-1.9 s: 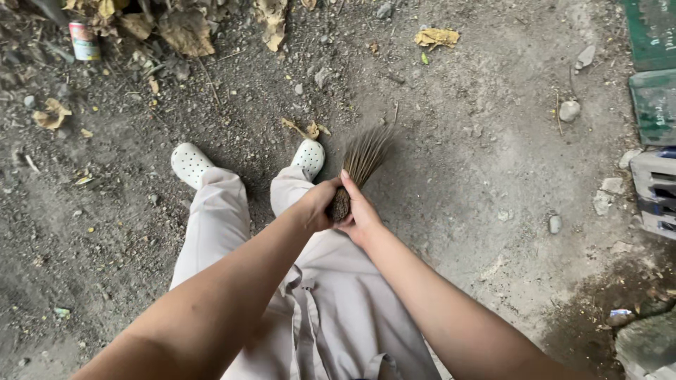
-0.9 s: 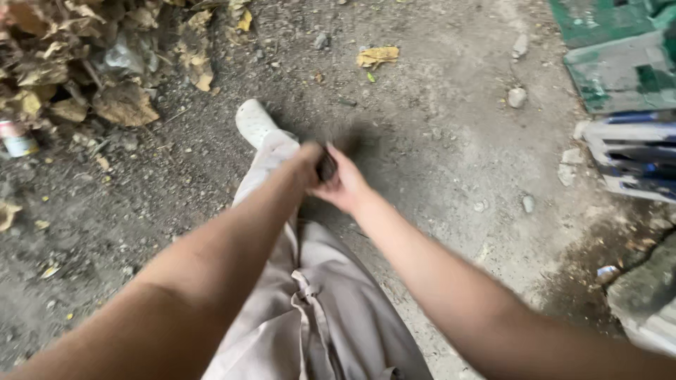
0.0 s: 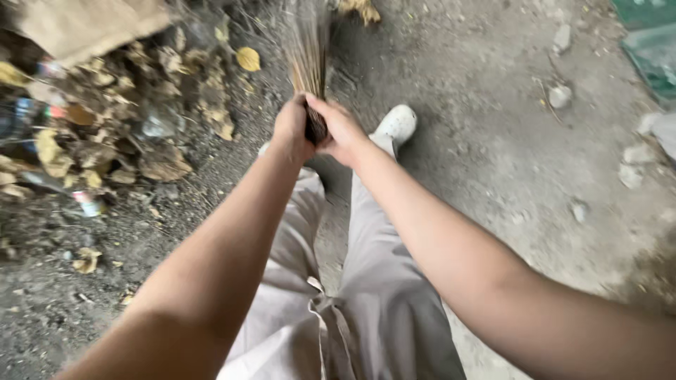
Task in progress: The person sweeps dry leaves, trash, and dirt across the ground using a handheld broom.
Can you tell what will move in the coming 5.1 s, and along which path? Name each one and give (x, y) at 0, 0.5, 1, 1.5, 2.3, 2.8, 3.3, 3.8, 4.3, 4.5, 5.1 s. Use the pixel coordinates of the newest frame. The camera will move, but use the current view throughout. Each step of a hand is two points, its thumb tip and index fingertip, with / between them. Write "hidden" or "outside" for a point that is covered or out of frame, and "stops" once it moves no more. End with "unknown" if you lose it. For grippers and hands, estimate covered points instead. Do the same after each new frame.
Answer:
stick broom: (309, 69) (438, 64) (566, 22) outside outside outside outside outside outside outside outside
long curled yellow leaf: (359, 8) outside stops
left hand: (301, 92)/(318, 97) (426, 82)/(439, 93) (548, 46)/(553, 70) outside outside outside outside outside outside outside outside
right hand: (315, 96)/(308, 96) (449, 77)/(436, 82) (564, 49)/(539, 58) outside outside outside outside outside outside outside outside

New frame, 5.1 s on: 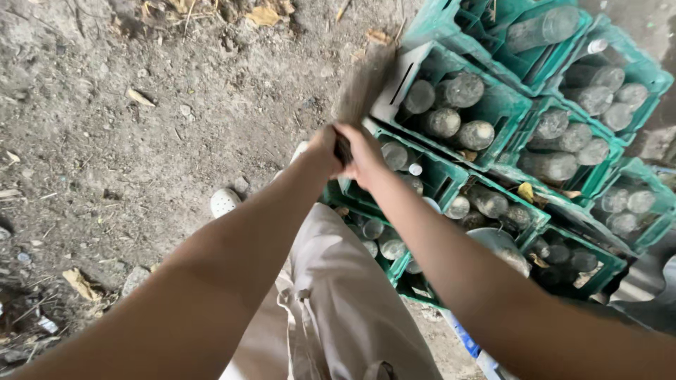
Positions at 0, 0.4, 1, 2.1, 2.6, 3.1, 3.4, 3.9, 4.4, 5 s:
stick broom: (357, 100) (354, 85) (350, 45) outside outside outside outside outside outside outside
left hand: (336, 124)/(353, 132) (341, 113)/(362, 120) (342, 75)/(369, 86) outside outside outside outside outside outside outside
right hand: (339, 123)/(335, 125) (354, 123)/(351, 118) (352, 85)/(349, 82) outside outside outside outside outside outside outside

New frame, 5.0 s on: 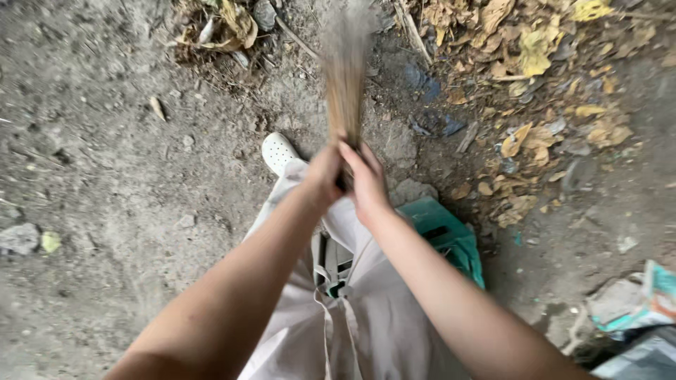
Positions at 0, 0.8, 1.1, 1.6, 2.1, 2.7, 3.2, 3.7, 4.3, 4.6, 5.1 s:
stick broom: (344, 97) (241, 116) (163, 107) (244, 137) (447, 50) (451, 14) (405, 52) (600, 7) outside outside outside
pile of dry leaves and litter: (528, 90) (528, 90) (528, 90) (528, 90) (528, 90) (528, 90) (528, 90) (528, 90) (528, 90) (528, 90) outside
left hand: (340, 129)/(361, 140) (230, 145)/(254, 153) (163, 146)/(187, 141) (244, 174)/(263, 192) (444, 121)/(432, 146) (430, 2)/(388, 32) (308, 16)/(304, 28) (550, 12)/(515, 104) (625, 21)/(614, 54) (651, 34)/(654, 60) outside
right hand: (345, 146)/(342, 133) (227, 162)/(236, 152) (160, 141)/(167, 143) (245, 153)/(243, 179) (433, 59)/(422, 70) (462, 67)/(437, 69) (510, 36)/(486, 51) (564, 29)/(542, 38) (632, 24)/(595, 42) outside/(658, 35) outside

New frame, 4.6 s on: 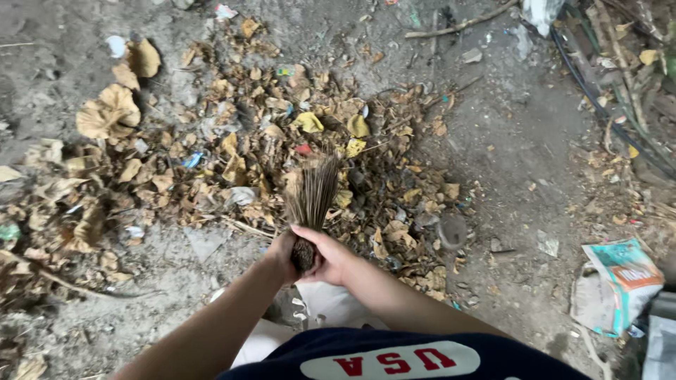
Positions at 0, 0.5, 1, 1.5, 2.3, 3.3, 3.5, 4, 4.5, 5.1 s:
stick broom: (311, 206) (371, 178) (245, 149) (244, 187) (168, 226) (266, 194) (338, 172) (296, 156) (269, 154) (209, 117)
pile of dry leaves and litter: (301, 169) (293, 161) (293, 152) (263, 153) (216, 148) (246, 149) (251, 142) (226, 137) (175, 151) (157, 162)
red wrapper: (304, 149) (304, 149) (304, 149) (304, 149) (304, 149) (304, 149) (304, 149) (304, 149) (247, 131) (142, 100)
left hand: (299, 227)/(312, 239) (369, 193)/(379, 200) (279, 186)/(304, 177) (252, 206)/(258, 200) (195, 241)/(210, 230) (295, 210)/(313, 209) (345, 190)/(352, 195) (291, 175)/(304, 173) (290, 169)/(301, 171) (250, 134)/(264, 134)
right hand: (296, 228)/(290, 238) (373, 190)/(370, 201) (301, 183)/(295, 178) (248, 201)/(252, 206) (210, 235)/(209, 241) (310, 215)/(304, 214) (344, 192)/(337, 200) (274, 168)/(282, 178) (281, 170)/(285, 181) (253, 131)/(252, 138)

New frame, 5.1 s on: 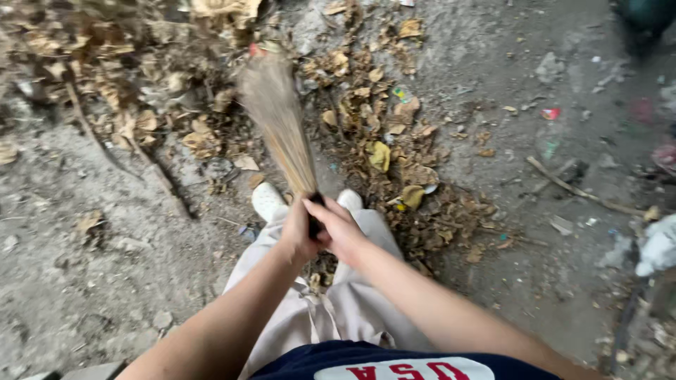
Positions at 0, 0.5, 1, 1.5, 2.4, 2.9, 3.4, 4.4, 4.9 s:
stick broom: (287, 148) (365, 169) (413, 168) (299, 99) (270, 114) (458, 183) (353, 98) (353, 8) (460, 22)
pile of dry leaves and litter: (227, 95) (269, 93) (283, 76) (274, 75) (231, 53) (294, 49) (271, 35) outside (201, 36)
white plastic cup: (418, 123) (418, 123) (418, 123) (418, 123) (418, 123) (418, 123) (389, 28) outside outside
red wrapper: (256, 51) (201, 39) stops
left hand: (309, 189)/(320, 203) (355, 185)/(360, 191) (410, 195)/(422, 208) (333, 141)/(341, 141) (319, 167)/(340, 170) (456, 199)/(463, 210) (378, 146)/(393, 149) (377, 68)/(399, 75) (451, 44)/(460, 42)
right hand: (311, 203)/(307, 198) (363, 183)/(362, 193) (415, 212)/(407, 206) (353, 146)/(342, 137) (340, 175)/(328, 174) (456, 203)/(453, 211) (393, 150)/(384, 154) (401, 66)/(390, 67) (463, 26)/(464, 36)

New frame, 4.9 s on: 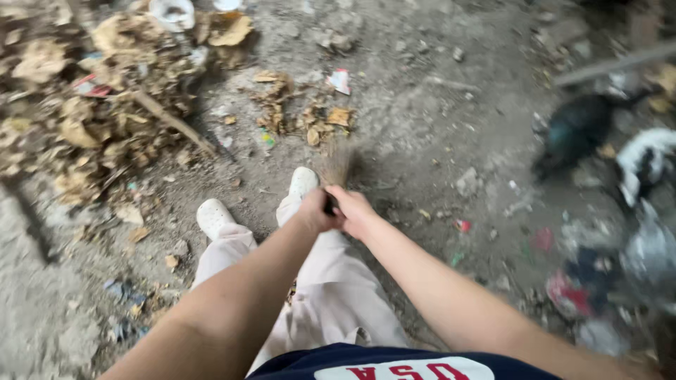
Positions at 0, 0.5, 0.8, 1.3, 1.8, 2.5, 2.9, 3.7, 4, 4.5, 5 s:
stick broom: (336, 174) (327, 112) (372, 128) (327, 71) (294, 12) outside outside outside outside outside outside
pile of dry leaves and litter: (95, 95) (95, 95) (95, 95) (95, 95) (75, 67) (49, 49) stops
left hand: (330, 185)/(337, 189) (337, 145)/(351, 154) (357, 135)/(366, 141) (339, 110)/(356, 122) (297, 44)/(312, 50) outside outside outside outside outside (121, 70)/(130, 82)
right hand: (329, 185)/(329, 194) (349, 155)/(341, 156) (361, 133)/(359, 142) (353, 117)/(344, 123) (305, 39)/(304, 52) outside outside outside outside outside outside

